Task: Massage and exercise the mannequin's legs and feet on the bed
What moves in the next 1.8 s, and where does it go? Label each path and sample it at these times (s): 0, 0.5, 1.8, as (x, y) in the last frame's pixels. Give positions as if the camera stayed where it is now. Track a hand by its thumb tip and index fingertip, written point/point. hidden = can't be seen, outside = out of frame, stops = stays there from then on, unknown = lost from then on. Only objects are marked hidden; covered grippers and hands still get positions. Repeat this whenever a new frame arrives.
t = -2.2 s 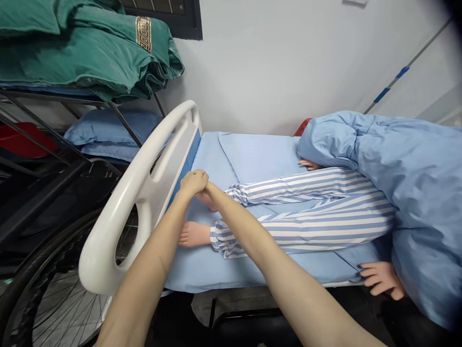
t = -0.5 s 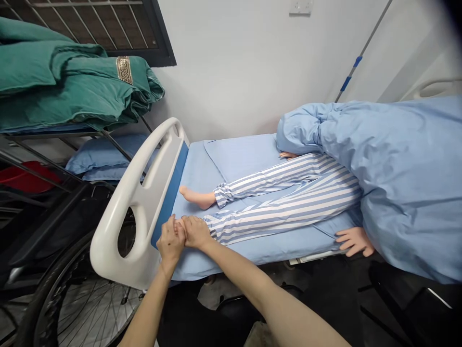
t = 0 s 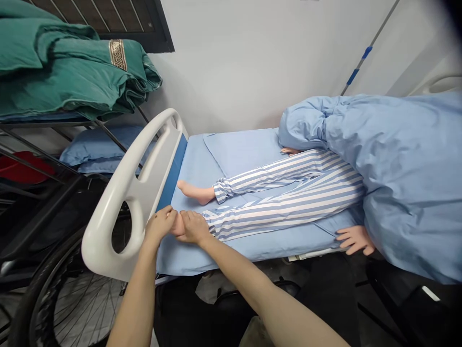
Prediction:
mannequin in striped pajamas: (289, 197) (288, 195) (272, 191)
right hand: (177, 235)/(183, 217) (179, 229)/(183, 217) (190, 183)/(190, 186)

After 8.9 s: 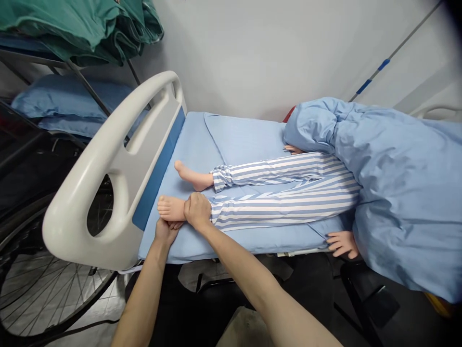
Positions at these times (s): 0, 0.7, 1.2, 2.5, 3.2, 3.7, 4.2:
mannequin in striped pajamas: (287, 191) (299, 195) (289, 193) (295, 198) stops
left hand: (169, 208)/(166, 223) (219, 220)/(213, 231) (206, 215)/(215, 201) (196, 237)/(194, 229) (200, 248)/(196, 234) (206, 278)/(201, 259) outside
right hand: (189, 200)/(190, 201) (204, 194)/(202, 196) (295, 220)/(291, 217) (324, 246)/(326, 247) (326, 249)/(329, 249) (325, 285)/(324, 281) outside

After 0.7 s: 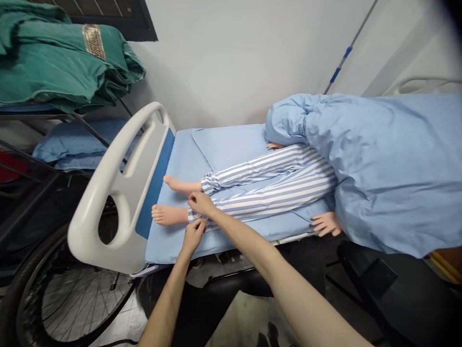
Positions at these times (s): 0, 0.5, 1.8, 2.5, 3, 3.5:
left hand: (207, 219)/(204, 230) (200, 218)/(207, 205) (194, 239)/(192, 232) (197, 247)/(194, 236) (206, 272)/(200, 256) outside
right hand: (194, 200)/(193, 202) (278, 210)/(274, 208) (313, 230)/(315, 231) (315, 233)/(317, 232) (311, 264)/(312, 261) outside/(319, 345)

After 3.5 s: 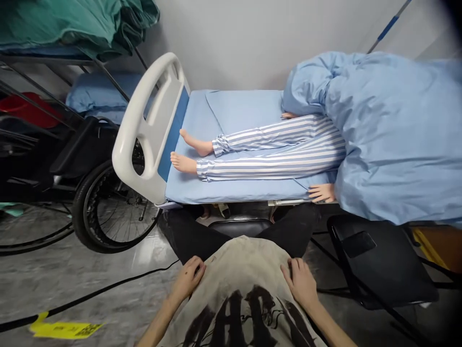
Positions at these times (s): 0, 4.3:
left hand: (205, 265)/(204, 272) (204, 209)/(203, 209)
right hand: (283, 267)/(287, 268) (244, 216)/(243, 219)

